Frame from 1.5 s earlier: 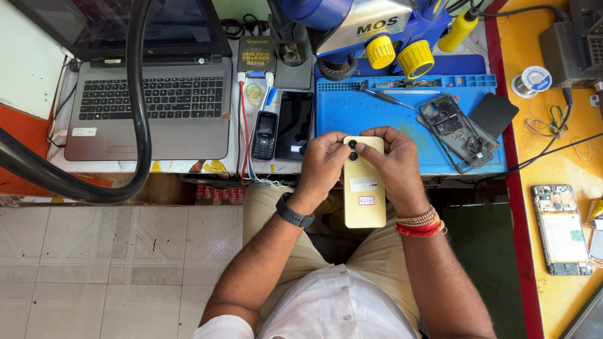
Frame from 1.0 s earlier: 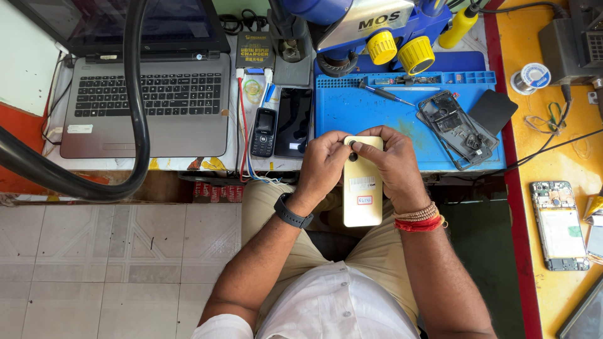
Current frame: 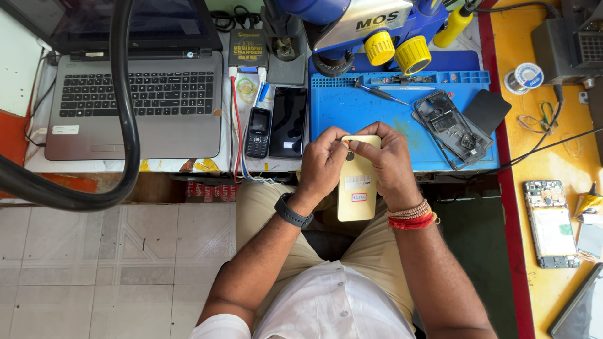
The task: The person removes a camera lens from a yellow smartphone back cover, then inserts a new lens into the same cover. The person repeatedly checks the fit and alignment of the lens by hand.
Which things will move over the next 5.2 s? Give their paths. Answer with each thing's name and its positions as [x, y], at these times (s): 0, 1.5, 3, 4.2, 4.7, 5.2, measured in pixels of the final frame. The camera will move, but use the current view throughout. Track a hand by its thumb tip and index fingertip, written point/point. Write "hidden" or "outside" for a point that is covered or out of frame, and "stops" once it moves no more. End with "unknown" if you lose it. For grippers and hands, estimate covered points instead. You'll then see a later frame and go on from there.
yellow smartphone: [358, 178] [347, 159] [351, 165] [349, 161] stops
left hand: [342, 142]/[349, 142] [334, 126]/[345, 98] [345, 134]/[355, 105] [341, 129]/[346, 101] [339, 129]/[348, 103] [328, 128]/[344, 104]
right hand: [352, 143]/[358, 138] [347, 127]/[348, 119] [355, 131]/[358, 125] [347, 153]/[348, 124] [346, 156]/[346, 124] [354, 136]/[349, 120]

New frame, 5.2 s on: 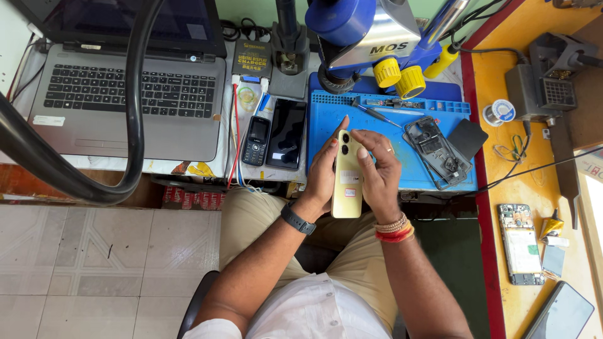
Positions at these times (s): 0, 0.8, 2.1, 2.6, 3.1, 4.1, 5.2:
yellow smartphone: [348, 174] [349, 179] [352, 182] [353, 185] [359, 183] [352, 182] [354, 181]
left hand: [332, 141]/[347, 120] [335, 144]/[347, 146] [341, 144]/[351, 148] [343, 150]/[352, 149] [351, 156]/[361, 147] [339, 142]/[351, 141] [349, 151]/[355, 146]
right hand: [358, 150]/[354, 135] [346, 144]/[347, 139] [345, 146]/[349, 142] [347, 151]/[351, 144] [358, 161]/[367, 147] [362, 148]/[363, 133] [358, 151]/[359, 143]

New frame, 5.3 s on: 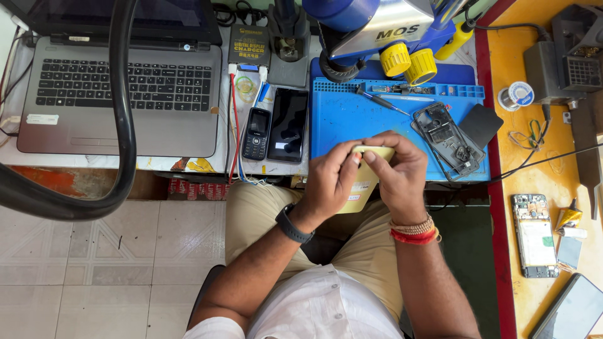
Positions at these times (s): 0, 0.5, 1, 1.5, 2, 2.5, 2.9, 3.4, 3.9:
yellow smartphone: [363, 179] [373, 174] [374, 176] [371, 173] [367, 178] [357, 182] [356, 179] [357, 162] [364, 152]
left hand: [356, 154]/[363, 143] [367, 174]/[371, 149] [367, 176]/[371, 151] [365, 172]/[369, 148] [360, 158]/[365, 145] [353, 146]/[357, 146] [349, 141]/[354, 144] [330, 130]/[339, 129] [353, 156]/[346, 119]
right hand: [365, 155]/[367, 143] [374, 171]/[377, 159] [374, 171]/[376, 163] [369, 167]/[373, 158] [367, 158]/[369, 148] [358, 147]/[362, 140] [354, 142]/[357, 137] [340, 175]/[366, 130] [368, 184]/[378, 128]

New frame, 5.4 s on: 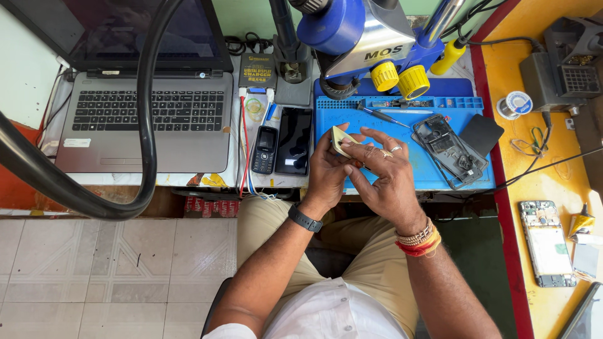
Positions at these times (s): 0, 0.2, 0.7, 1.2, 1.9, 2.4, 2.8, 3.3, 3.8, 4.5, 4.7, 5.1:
yellow smartphone: [351, 151] [349, 147] [350, 149] [350, 151] [353, 152] [355, 151] [352, 150] [352, 150] [354, 151] [354, 154] [357, 159] [359, 161]
left hand: [351, 164]/[346, 127] [353, 155]/[345, 123] [352, 161]/[346, 123] [356, 162]/[348, 126] [361, 162]/[352, 129] [362, 164]/[355, 128] [365, 164]/[353, 127] [365, 166]/[351, 124] [367, 169]/[352, 126] [367, 169]/[354, 128] [365, 171]/[352, 131] [339, 160]/[344, 127]
right hand: [347, 171]/[343, 145] [341, 173]/[342, 146] [345, 166]/[348, 139] [351, 163]/[353, 136] [353, 161]/[354, 144] [349, 166]/[353, 149] [350, 166]/[350, 151] [350, 165]/[349, 153] [350, 166]/[350, 157] [349, 168]/[356, 154] [348, 169]/[363, 150] [364, 181]/[384, 157]

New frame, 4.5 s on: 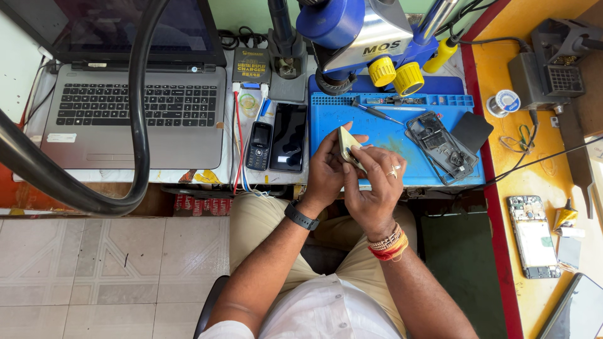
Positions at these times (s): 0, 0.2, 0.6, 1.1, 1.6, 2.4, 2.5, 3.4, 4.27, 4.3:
yellow smartphone: [351, 150] [355, 154] [357, 156] [344, 158] [343, 167] [356, 179] [357, 180] [370, 184] [360, 178] [360, 178]
left hand: [364, 165]/[350, 124] [362, 166]/[349, 126] [337, 155]/[340, 123] [314, 145]/[329, 115] [311, 141]/[336, 114] [324, 147]/[364, 130] [327, 148]/[368, 132] [342, 160]/[356, 135] [346, 152]/[350, 125] [346, 152]/[351, 125]
right hand: [346, 163]/[354, 149] [346, 164]/[361, 144] [361, 176]/[382, 152] [343, 190]/[364, 157] [332, 211]/[351, 176] [338, 226]/[360, 191] [339, 226]/[360, 194] [398, 238]/[391, 180] [356, 193]/[359, 138] [355, 193]/[359, 138]

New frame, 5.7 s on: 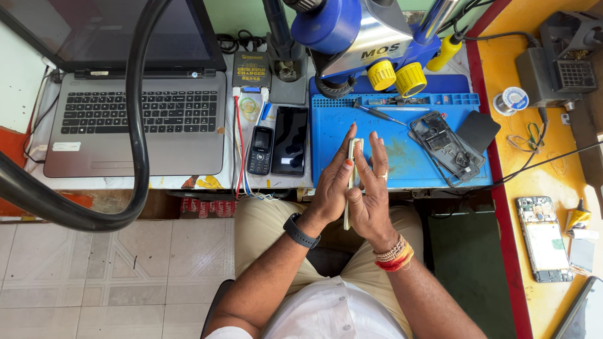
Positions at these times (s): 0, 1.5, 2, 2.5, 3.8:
yellow smartphone: [351, 183] [334, 184] [345, 183] [359, 167] [357, 150]
right hand: [349, 190]/[356, 145] [374, 197]/[382, 159] [359, 215]/[369, 188] [386, 183]/[382, 175] [393, 162]/[395, 145]

